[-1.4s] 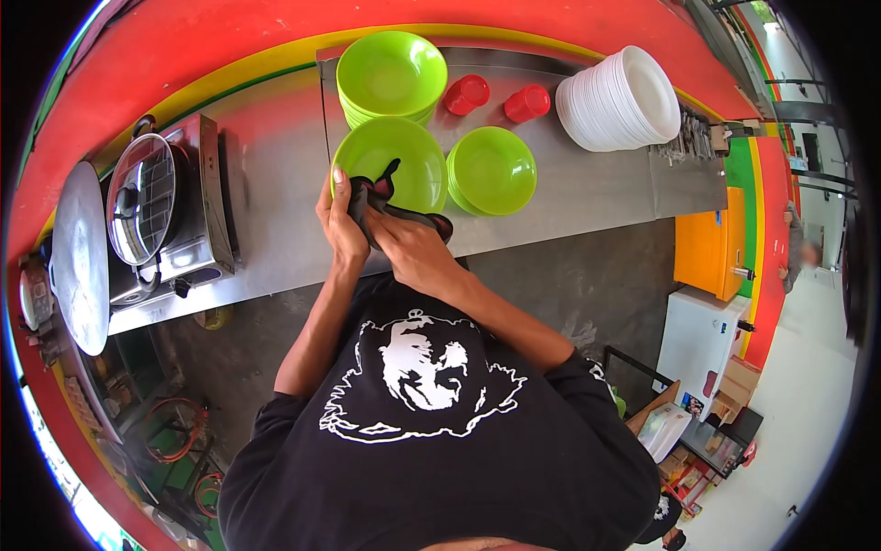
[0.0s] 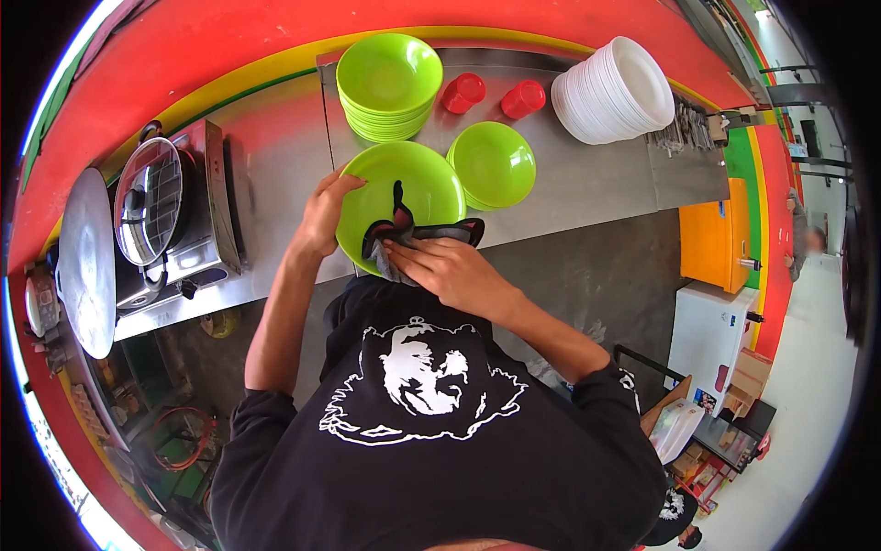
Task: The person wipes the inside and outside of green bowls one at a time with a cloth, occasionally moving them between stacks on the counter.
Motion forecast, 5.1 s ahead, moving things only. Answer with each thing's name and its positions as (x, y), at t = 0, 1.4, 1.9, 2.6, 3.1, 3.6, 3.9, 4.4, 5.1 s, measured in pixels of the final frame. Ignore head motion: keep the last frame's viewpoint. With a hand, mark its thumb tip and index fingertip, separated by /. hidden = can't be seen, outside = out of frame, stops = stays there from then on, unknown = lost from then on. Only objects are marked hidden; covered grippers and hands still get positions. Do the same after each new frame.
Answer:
green plastic bowl: (399, 207) (389, 167) (419, 190) (393, 189) (397, 215) (400, 194) (401, 205) (406, 213) (399, 190)
dark gray cloth: (409, 242) (398, 197) (455, 206) (414, 125) (385, 158) (414, 144) (405, 155) (431, 174) (424, 146)
left hand: (358, 184)/(373, 166) (339, 150)/(357, 135) (345, 151)/(391, 152) (346, 137)/(372, 164) (357, 142)/(382, 163) (344, 144)/(375, 166) (360, 139)/(381, 175) (367, 151)/(387, 180) (335, 155)/(370, 166)
right hand: (420, 276)/(393, 248) (396, 249)/(393, 203) (528, 168)/(481, 191) (425, 171)/(420, 134) (399, 210)/(386, 167) (434, 188)/(425, 150) (432, 168)/(421, 149) (449, 168)/(437, 159) (427, 205)/(431, 155)

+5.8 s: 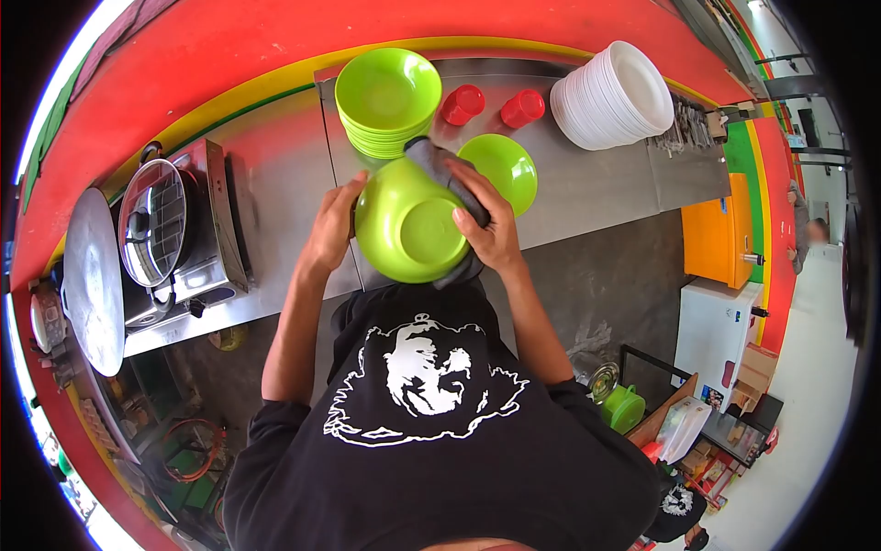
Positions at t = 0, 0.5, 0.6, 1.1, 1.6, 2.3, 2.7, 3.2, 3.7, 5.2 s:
green plastic bowl: (412, 220) (401, 201) (390, 182) (420, 223) (381, 168) (392, 191) (430, 185) (500, 220) (506, 197) (498, 174)
dark gray cloth: (450, 186) (442, 154) (450, 170) (405, 161) (420, 171) (441, 194) (494, 206) (546, 210) (555, 209) (547, 209)
left hand: (350, 165)/(382, 188) (335, 156)/(374, 167) (318, 166)/(356, 163) (362, 175)/(395, 188) (314, 174)/(350, 163) (330, 178)/(369, 195) (346, 173)/(379, 208) (464, 190)/(476, 172) (481, 180)/(479, 164) (462, 167)/(454, 153)
right hand: (453, 213)/(452, 171) (441, 209)/(451, 154) (415, 238)/(456, 171) (446, 192)/(414, 163) (383, 262)/(404, 195) (450, 188)/(458, 169) (517, 191)/(500, 179) (557, 220)/(564, 192) (555, 202)/(553, 199) (556, 176)/(553, 187)

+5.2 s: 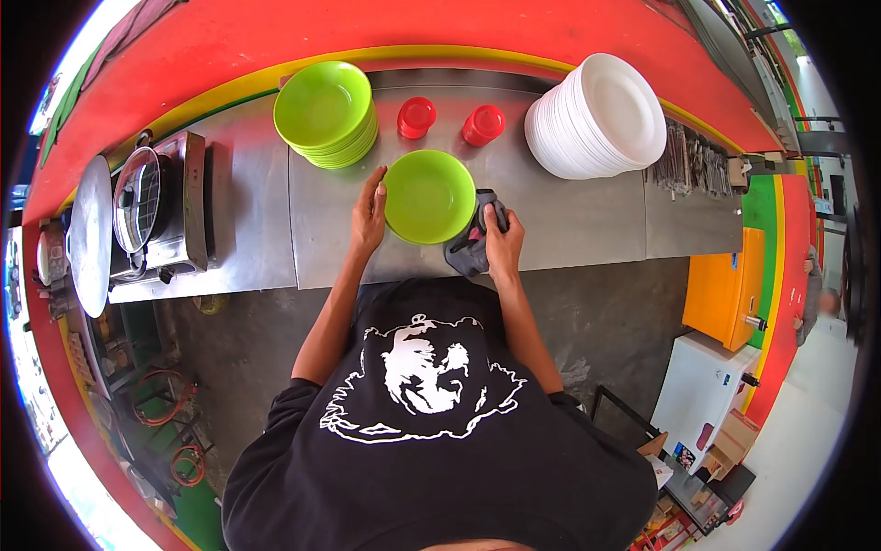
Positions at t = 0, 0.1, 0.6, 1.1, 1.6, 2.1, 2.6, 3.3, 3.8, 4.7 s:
green plastic bowl: (322, 103) (322, 103) (322, 103) (322, 103) (320, 105) (321, 108) (306, 166) (301, 218) (317, 224) (300, 214)
dark gray cloth: (474, 240) (475, 240) (383, 207) (358, 146) (356, 132) (353, 131) (356, 172) (290, 221) (306, 227) (293, 246)
left hand: (381, 186)/(381, 170) (375, 186)/(378, 170) (285, 176)/(294, 156) (252, 125)/(269, 109) (258, 102)/(278, 88) unknown
right hand: (489, 205)/(488, 216) (490, 210)/(485, 219) (407, 180)/(399, 176) (380, 116)/(381, 110) (367, 95)/(368, 97) (361, 102)/(362, 99) (356, 173)/(362, 162) (287, 246)/(291, 209) (291, 248)/(286, 211) (283, 274)/(292, 242)

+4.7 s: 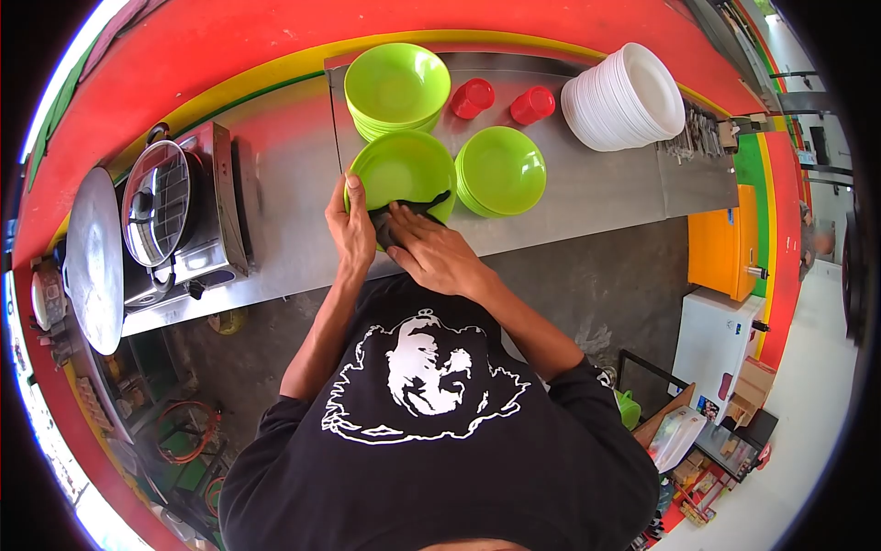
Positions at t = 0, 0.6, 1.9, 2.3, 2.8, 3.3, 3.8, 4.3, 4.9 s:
green plastic bowl: (401, 187) (401, 184) (389, 189) (378, 180) (385, 177) (393, 177) (433, 163) (433, 203) (466, 227)
dark gray cloth: (399, 222) (411, 214) (404, 220) (371, 227) (370, 219) (377, 213) (416, 208) (451, 234) (510, 225)
left hand: (351, 174)/(365, 165) (352, 154)/(371, 149) (359, 181)/(365, 145) (340, 186)/(353, 160) (342, 178)/(361, 164) (362, 178)/(370, 160) (429, 183)/(407, 141) (386, 180)/(407, 179) (387, 198)/(415, 220)
right hand: (393, 252)/(395, 218) (416, 250)/(408, 200) (416, 233)/(399, 215) (384, 247)/(367, 222) (373, 244)/(361, 219) (376, 240)/(367, 214) (419, 244)/(407, 205) (464, 251)/(445, 233) (510, 184)/(500, 175)

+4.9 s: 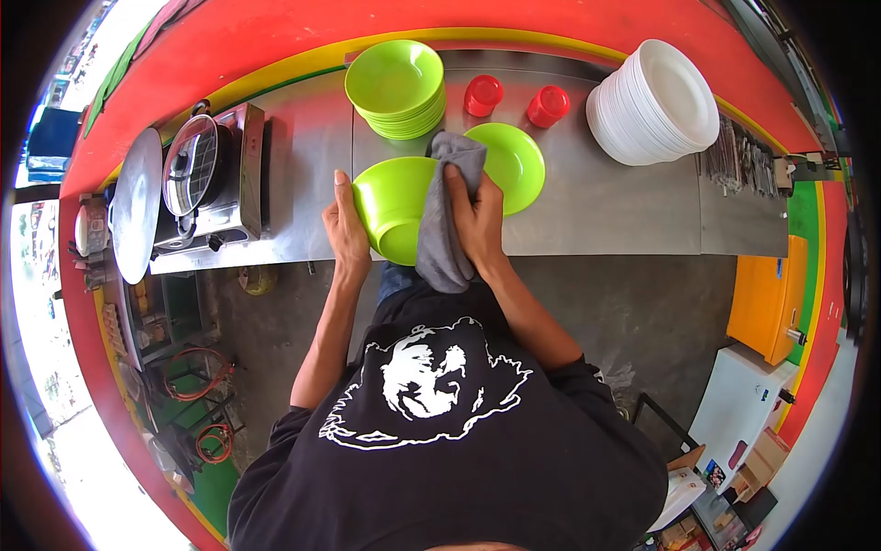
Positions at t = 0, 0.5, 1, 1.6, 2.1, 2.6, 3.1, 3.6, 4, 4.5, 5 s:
green plastic bowl: (405, 211) (389, 206) (390, 199) (403, 220) (404, 204) (405, 243) (407, 198) (411, 229) (401, 172) (359, 182) (339, 154)
dark gray cloth: (447, 214) (412, 222) (417, 214) (433, 223) (439, 214) (426, 229) (448, 213) (424, 216) (428, 199) (380, 186) (354, 190)
left hand: (336, 177)/(368, 201) (333, 176)/(363, 182) (331, 182)/(360, 180) (370, 167)/(386, 207) (337, 181)/(378, 193) (385, 177)/(401, 212) (336, 176)/(383, 193) (390, 163)/(403, 195) (330, 147)/(371, 161) (329, 126)/(351, 154) (278, 133)/(301, 161)
right hand: (447, 169)/(445, 162) (413, 235)/(412, 182) (413, 223)/(424, 167) (432, 231)/(421, 174) (436, 208)/(447, 160) (424, 240)/(408, 192) (445, 200)/(467, 161) (412, 235)/(401, 178) (421, 190)/(462, 149) (368, 189)/(378, 134) (345, 165)/(407, 135)

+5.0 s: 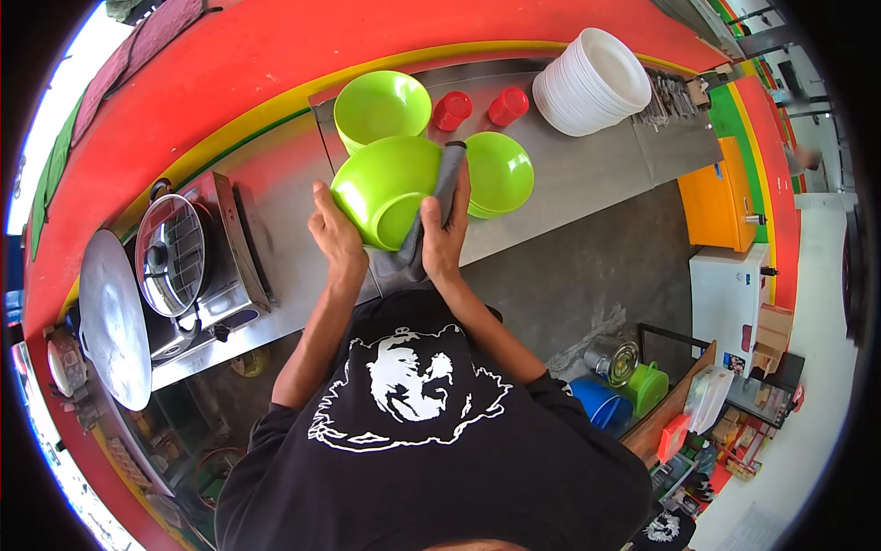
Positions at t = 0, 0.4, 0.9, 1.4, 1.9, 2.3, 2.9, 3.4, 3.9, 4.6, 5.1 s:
green plastic bowl: (387, 191) (409, 223) (413, 242) (477, 212) (496, 183) (493, 175) stops
dark gray cloth: (429, 220) (389, 285) (441, 308) (498, 276) (529, 239) (531, 228) (530, 226) (507, 239) (432, 197) (431, 123) (433, 120)
left hand: (314, 183)/(349, 208) (359, 222)/(349, 244) (381, 254)/(357, 261) (442, 198)/(445, 174) (466, 175)/(460, 153) (467, 169)/(458, 147) (472, 167)/(452, 150) (441, 172)/(425, 154) (365, 167)/(361, 148) (322, 94)/(337, 88) (331, 99)/(334, 86)
right hand: (425, 197)/(458, 160) (443, 205)/(407, 203) (468, 228)/(439, 229) (518, 216)/(510, 247) (534, 189)/(531, 214) (525, 181)/(530, 204) (529, 181)/(532, 207) (508, 199)/(509, 223) (448, 173)/(440, 173) (428, 99)/(424, 101) (434, 100)/(430, 102)

